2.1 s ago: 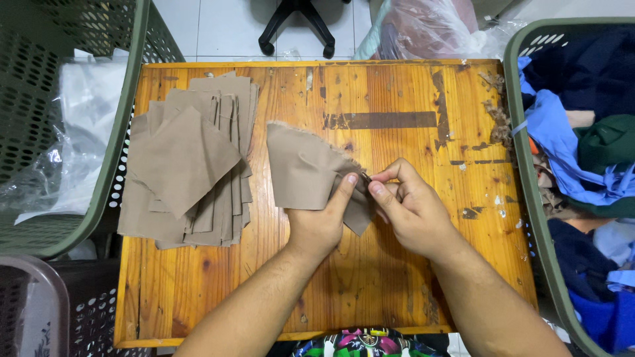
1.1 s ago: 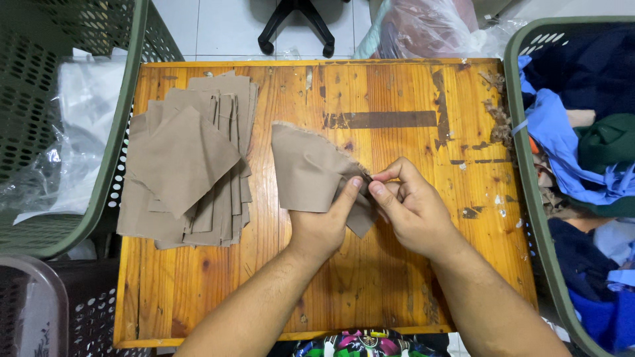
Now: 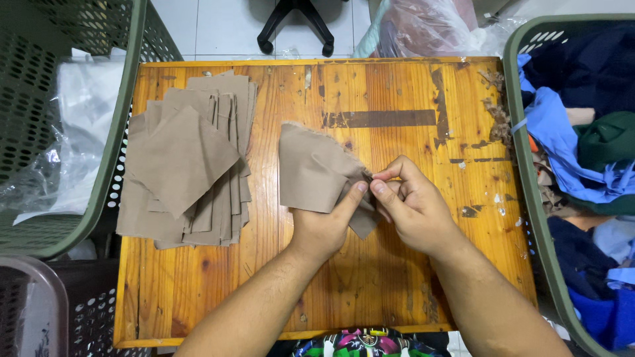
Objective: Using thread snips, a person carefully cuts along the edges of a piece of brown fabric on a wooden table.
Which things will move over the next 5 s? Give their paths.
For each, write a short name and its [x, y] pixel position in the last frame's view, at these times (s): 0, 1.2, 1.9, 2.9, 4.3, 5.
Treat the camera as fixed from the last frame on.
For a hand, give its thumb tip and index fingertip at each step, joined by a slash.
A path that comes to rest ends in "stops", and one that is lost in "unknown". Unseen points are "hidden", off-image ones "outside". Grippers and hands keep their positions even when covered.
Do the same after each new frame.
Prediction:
black thread snips: [369, 177] [368, 178] [367, 178] [367, 180] [385, 161] [398, 178]
left hand: [363, 189]/[351, 168] [353, 179]/[334, 167] [352, 178]/[335, 171] [350, 185]/[327, 163] [340, 173]/[314, 153] [354, 174]/[335, 163]
right hand: [377, 184]/[376, 181] [375, 187]/[372, 181] [375, 186]/[373, 180] [374, 184]/[371, 184] [392, 168]/[386, 160] [405, 164]/[386, 163]

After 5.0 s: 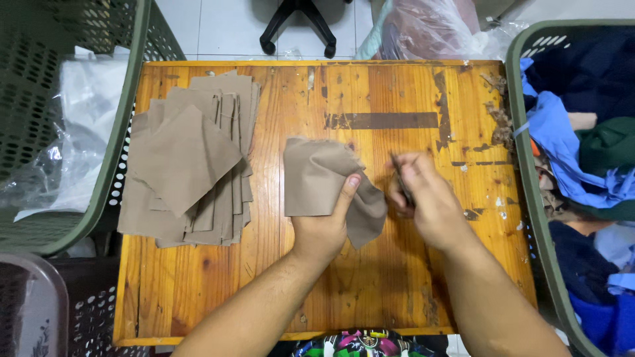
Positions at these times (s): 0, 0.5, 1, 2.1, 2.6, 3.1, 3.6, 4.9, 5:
black thread snips: [401, 180] [383, 172] [364, 176] [361, 181] stops
left hand: [358, 175]/[339, 165] [356, 181]/[336, 164] [356, 183]/[336, 151] [354, 182]/[327, 160] [353, 180]/[328, 156] [357, 182]/[334, 163] [356, 181]/[334, 158] [348, 175]/[328, 151] [352, 176]/[330, 151]
right hand: [409, 167]/[389, 165] [385, 174]/[370, 174] [370, 183]/[358, 192] [370, 185]/[357, 199] [371, 185]/[359, 199] [371, 185]/[359, 201] [375, 183]/[363, 202] [374, 182]/[356, 204] [372, 184]/[357, 208]

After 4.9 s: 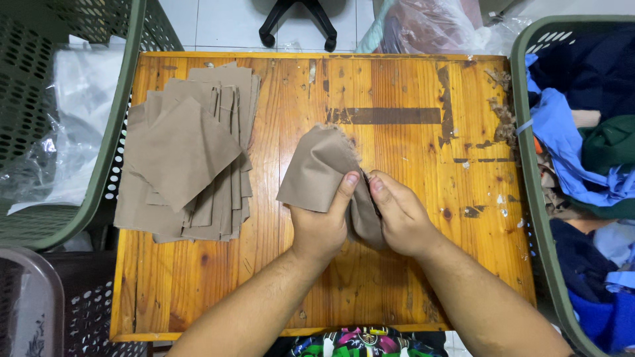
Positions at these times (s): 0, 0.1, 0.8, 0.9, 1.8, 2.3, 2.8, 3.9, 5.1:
brown fabric piece: [325, 178] [325, 179] [320, 182] [318, 182] [322, 183] [332, 171] [314, 158] stops
black thread snips: [366, 178] [365, 177] [361, 176] [361, 175] [369, 171] [399, 177] [384, 172] [372, 179] [371, 179]
left hand: [351, 171]/[331, 146] [355, 172]/[333, 146] [353, 174]/[326, 158] [350, 176]/[317, 158] [351, 175]/[324, 159] [361, 193]/[341, 160] [355, 181]/[331, 153] [367, 184]/[334, 151] [364, 187]/[328, 153]
right hand: [377, 178]/[358, 201] [375, 181]/[359, 204] [371, 179]/[358, 203] [374, 180]/[360, 200] [380, 175]/[365, 197] [374, 181]/[377, 178] [391, 176]/[371, 189] [381, 183]/[372, 203] [382, 181]/[372, 204]

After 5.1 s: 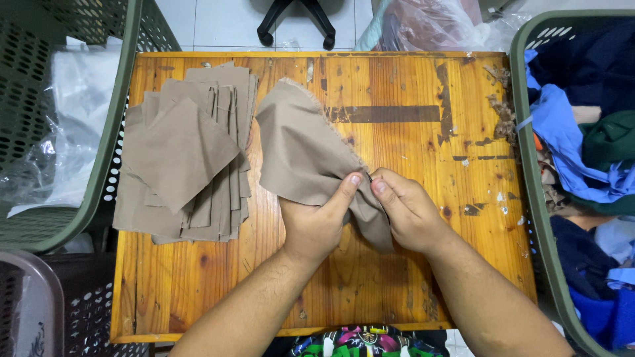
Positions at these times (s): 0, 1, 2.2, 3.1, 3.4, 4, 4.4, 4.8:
brown fabric piece: [312, 159] [313, 159] [320, 162] [323, 163] [325, 163] [354, 165] [334, 167] [340, 169]
black thread snips: [369, 178] [371, 179] [374, 177] [376, 176] [377, 175] [415, 170] [405, 180] [408, 179]
left hand: [362, 185]/[325, 152] [368, 186]/[329, 151] [365, 196]/[331, 163] [373, 199]/[338, 163] [372, 199]/[339, 164] [354, 189]/[336, 149] [378, 182]/[347, 142] [367, 182]/[353, 151]
right hand: [380, 180]/[371, 203] [381, 178]/[369, 202] [385, 178]/[376, 202] [386, 180]/[377, 204] [389, 177]/[376, 201] [390, 180]/[393, 177] [376, 185]/[379, 184] [380, 185]/[381, 182]

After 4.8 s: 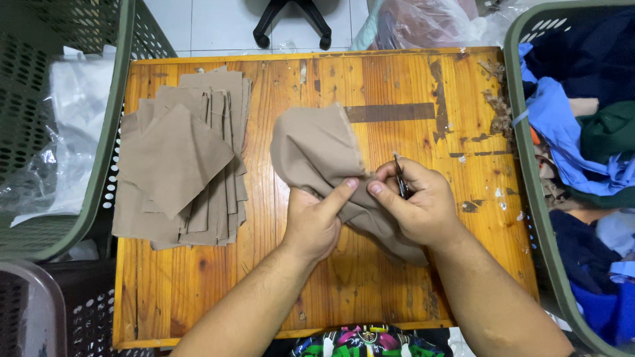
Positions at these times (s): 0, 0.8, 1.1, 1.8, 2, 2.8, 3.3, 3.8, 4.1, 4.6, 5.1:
brown fabric piece: [332, 171] [323, 181] [327, 182] [326, 183] [326, 183] [325, 182] [324, 181] [324, 182] [329, 184] stops
black thread snips: [401, 178] [362, 181] stops
left hand: [360, 183]/[345, 152] [344, 173]/[328, 150] [346, 168]/[329, 149] [356, 180]/[337, 158] [354, 178]/[336, 156] [353, 177]/[333, 155] [359, 180]/[336, 155] [355, 176]/[337, 152] [357, 179]/[339, 158] [355, 182]/[338, 156] [346, 175]/[331, 159]
right hand: [373, 185]/[374, 182] [372, 186]/[368, 210] [370, 185]/[364, 205] stops

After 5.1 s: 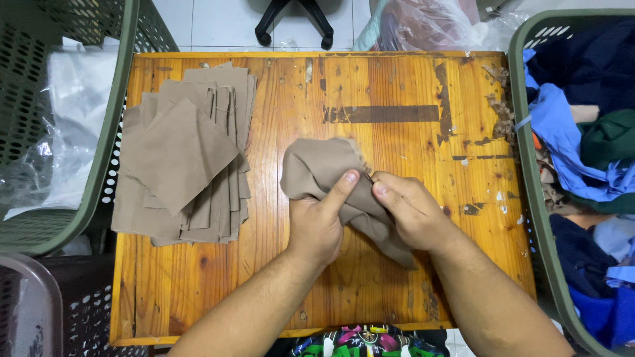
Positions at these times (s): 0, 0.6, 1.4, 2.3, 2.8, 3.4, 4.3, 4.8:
left hand: [355, 174]/[340, 158] [355, 181]/[335, 158] [354, 181]/[335, 161] [351, 182]/[333, 158] [357, 181]/[339, 159] [355, 181]/[341, 163] [352, 179]/[340, 159] [356, 188]/[340, 162]
right hand: [379, 183]/[373, 205] [375, 184]/[374, 210] [373, 185]/[370, 214] [372, 187]/[368, 213] [375, 188]/[368, 212] [375, 187]/[373, 213] [373, 191]/[367, 217] [376, 188]/[366, 210]

